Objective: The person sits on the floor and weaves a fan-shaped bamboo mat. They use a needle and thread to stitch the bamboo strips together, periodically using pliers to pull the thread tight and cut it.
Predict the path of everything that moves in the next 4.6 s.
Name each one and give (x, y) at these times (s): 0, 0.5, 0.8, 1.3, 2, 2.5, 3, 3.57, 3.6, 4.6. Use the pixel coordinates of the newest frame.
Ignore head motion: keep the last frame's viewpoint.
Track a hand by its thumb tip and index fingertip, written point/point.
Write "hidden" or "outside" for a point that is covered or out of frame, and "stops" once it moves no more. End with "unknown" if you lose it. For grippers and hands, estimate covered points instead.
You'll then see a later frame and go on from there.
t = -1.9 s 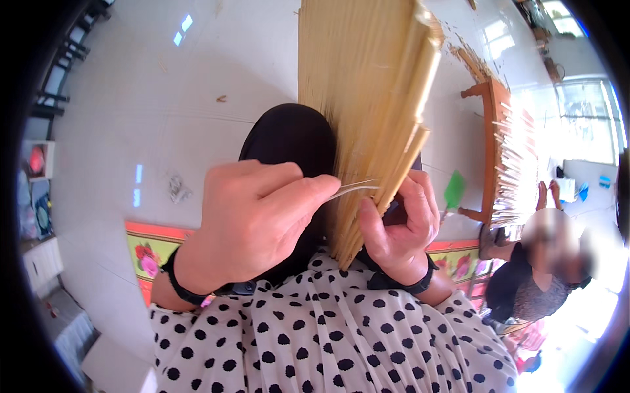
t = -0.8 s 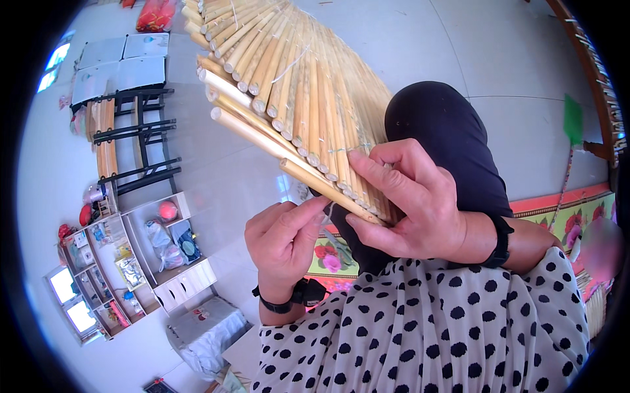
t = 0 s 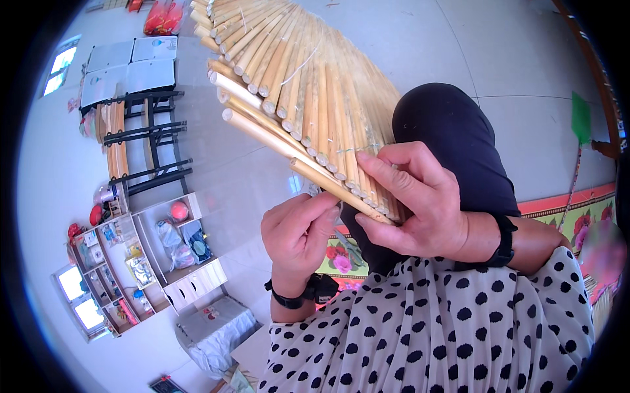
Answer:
round woven bamboo mat: (313, 98) (315, 97) (313, 98) (314, 102) (330, 92) (365, 85) (363, 80) (364, 82) (364, 83) (311, 88)
needle with white thread: (337, 206) (339, 206) (340, 207) (342, 204) (363, 194) (352, 209) (378, 183) (383, 182) (384, 182) (361, 189)
left hand: (334, 203)/(333, 194) (338, 207)/(338, 193) (334, 209)/(339, 194) (334, 212)/(343, 190) (346, 205)/(359, 187) (329, 218)/(338, 203) (361, 203)/(364, 187) (362, 203)/(366, 187) (362, 203)/(366, 187) (331, 199)/(346, 177)
right hand: (367, 214)/(363, 153) (370, 213)/(364, 154) (371, 215)/(363, 155) (369, 209)/(359, 157) (392, 190)/(383, 150) (421, 176)/(419, 142) (422, 178)/(419, 143) (417, 179)/(414, 143) (417, 180)/(415, 143) (378, 202)/(371, 148)

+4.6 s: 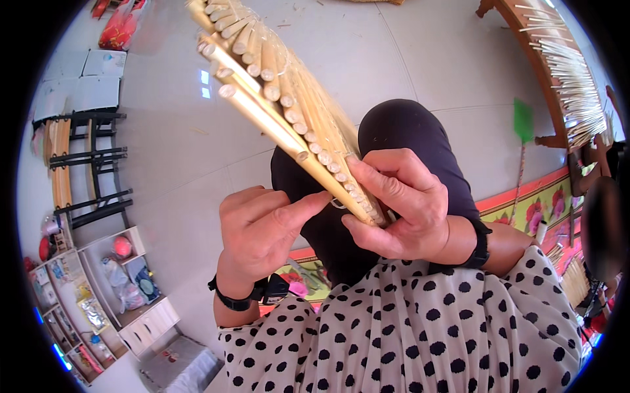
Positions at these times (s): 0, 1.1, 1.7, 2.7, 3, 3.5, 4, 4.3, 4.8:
round woven bamboo mat: (285, 98) (286, 101) (292, 98) (292, 100) (293, 96) (301, 71) (297, 65) (294, 53) (258, 143)
needle with white thread: (337, 203) hidden (325, 226) (334, 223) (339, 219) (339, 177) hidden hidden hidden
left hand: (303, 218)/(323, 192) (317, 210)/(321, 197) (305, 211)/(305, 207) (319, 204)/(317, 202) (325, 197)/(310, 195) (340, 212)/(307, 176) (276, 155)/(256, 126) (236, 123)/(225, 125) (197, 136)/(182, 135)
right hand: (355, 215)/(350, 159) (351, 216)/(350, 161) (352, 220)/(350, 160) (353, 218)/(350, 160) (350, 222)/(354, 158) (359, 190)/(364, 137) (363, 151)/(361, 100) (370, 158)/(363, 111) (383, 61)/outside

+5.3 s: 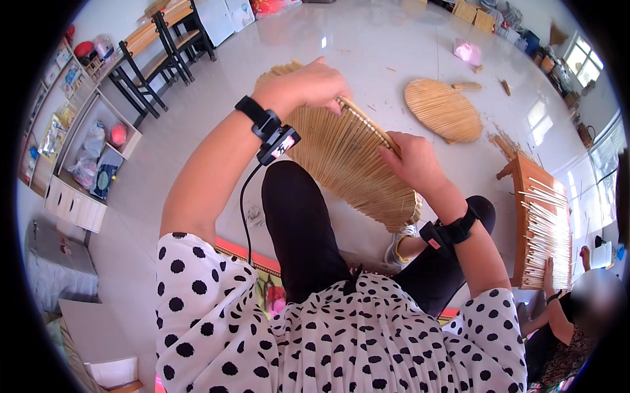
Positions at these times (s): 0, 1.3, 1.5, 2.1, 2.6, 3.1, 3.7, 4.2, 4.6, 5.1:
round woven bamboo mat: (345, 152) (382, 143) (387, 146) (377, 154) (365, 146) (370, 140) stops
dark red-brown pliers: hidden (272, 291) (273, 288) (268, 285) (223, 213) (374, 195) (393, 184) (401, 192) (396, 190) (398, 187)
left hand: (334, 113)/(337, 105) (260, 290)/(257, 290) (274, 293)/(266, 295) (273, 293)/(264, 282) (212, 215)/(224, 204) (371, 215)/(366, 215) (394, 206)/(387, 204) (402, 212)/(393, 194) (398, 214)/(389, 209) (401, 208)/(391, 203)
right hand: (381, 150)/(390, 147) (435, 146)/(442, 147) (442, 145)/(449, 151) (427, 164)/(437, 175) (408, 169)/(420, 179) (411, 167)/(422, 179) (410, 167)/(420, 180) (414, 158)/(422, 178) stops

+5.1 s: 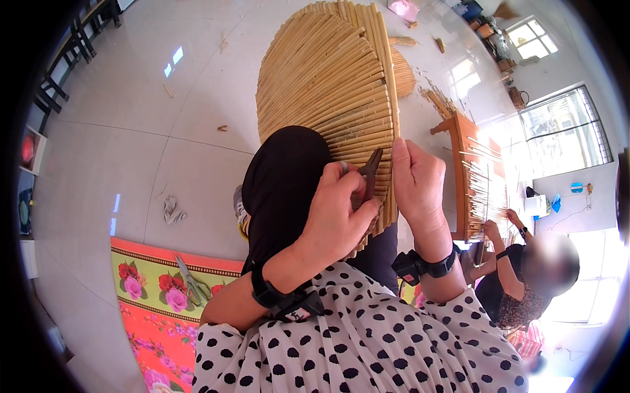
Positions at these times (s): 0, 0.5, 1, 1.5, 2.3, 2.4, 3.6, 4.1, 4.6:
dark red-brown pliers: (367, 175) (370, 170) (373, 169) (373, 170) (204, 201) (196, 208) (362, 214) (350, 201) (356, 184)
left hand: (374, 203)/(361, 197) (374, 200)/(361, 195) (380, 199)/(366, 194) (381, 201)/(367, 192) (210, 211)/(214, 207) (202, 213)/(207, 210) (354, 247)/(351, 255) (339, 238)/(335, 247) (359, 222)/(351, 224)
right hand: (396, 139)/(400, 164) (394, 141)/(399, 164) (388, 142)/(398, 166) (385, 143)/(396, 162) (390, 139)/(402, 163) (389, 140)/(402, 163) (369, 222)/(371, 206) (390, 188)/(396, 182) (391, 149)/(396, 159)

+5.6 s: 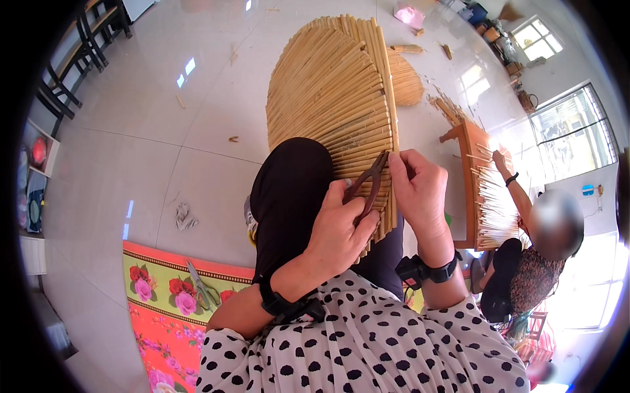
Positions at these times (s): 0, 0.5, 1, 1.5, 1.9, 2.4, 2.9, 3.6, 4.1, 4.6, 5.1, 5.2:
needle with white thread: hidden hidden (334, 149) (352, 161) (356, 181) (365, 193) (390, 172) (343, 109) (348, 136) (365, 129) (349, 117) (352, 117)
dark red-brown pliers: (370, 181) (370, 182) (305, 177) (311, 202) (207, 262) hidden hidden hidden hidden hidden hidden hidden
left hand: (375, 215)/(367, 214) (374, 216)/(364, 216) (319, 219)/(308, 219) (298, 237)/(284, 236) (214, 269)/(209, 269) (208, 244)/(202, 237) (377, 209)/(394, 183) (347, 136)/(356, 141) (333, 125)/(341, 130) (341, 129)/(338, 129) (327, 132)/(322, 132) (332, 132)/(327, 132)
right hand: (393, 154)/(398, 166) (386, 143)/(398, 166) (393, 141)/(404, 161) (360, 180)/(361, 173) (375, 194)/(373, 188) (379, 202)/(377, 196) (394, 206)/(394, 193) (387, 149)/(392, 149) (387, 149)/(394, 148) (384, 155)/(392, 148) (379, 136)/(389, 131) (379, 137)/(388, 130)

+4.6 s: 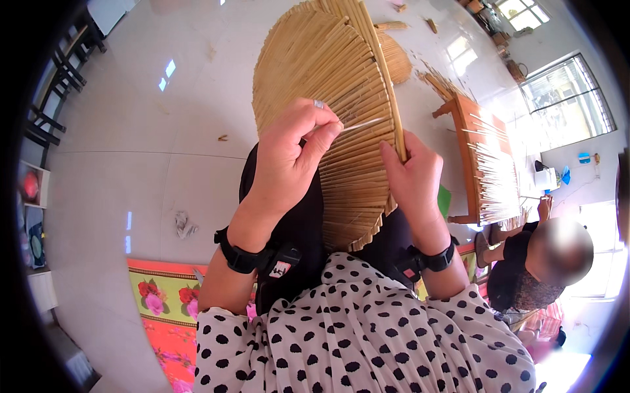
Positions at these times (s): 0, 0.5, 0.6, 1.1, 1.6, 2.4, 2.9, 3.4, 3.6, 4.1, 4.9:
round woven bamboo mat: (330, 113) (324, 112) (323, 108) (319, 105) (318, 104) (316, 103) (315, 105) (315, 106) (314, 105) (269, 109) (267, 113)
needle with white thread: (361, 124) (343, 112) (346, 111) (353, 111) (351, 109) (349, 112) (343, 115) (343, 116) (342, 118) (275, 158) (252, 166)
left hand: (336, 127)/(332, 127) (320, 131)/(316, 131) (325, 130)/(321, 130) (326, 138)/(338, 120) (322, 134)/(335, 118) (314, 138)/(329, 120) (305, 140)/(320, 122) (306, 140)/(322, 123) (303, 140)/(320, 122) (245, 177)/(263, 153) (238, 177)/(246, 159)
right hand: (382, 145)/(390, 136) (376, 127)/(385, 121) (375, 128)/(384, 119) (371, 133)/(380, 115) (371, 134)/(380, 114) (368, 137)/(378, 116) (362, 140)/(371, 119) (363, 140)/(371, 120) (358, 142)/(366, 119) (312, 179)/(317, 139) (305, 194)/(304, 143)

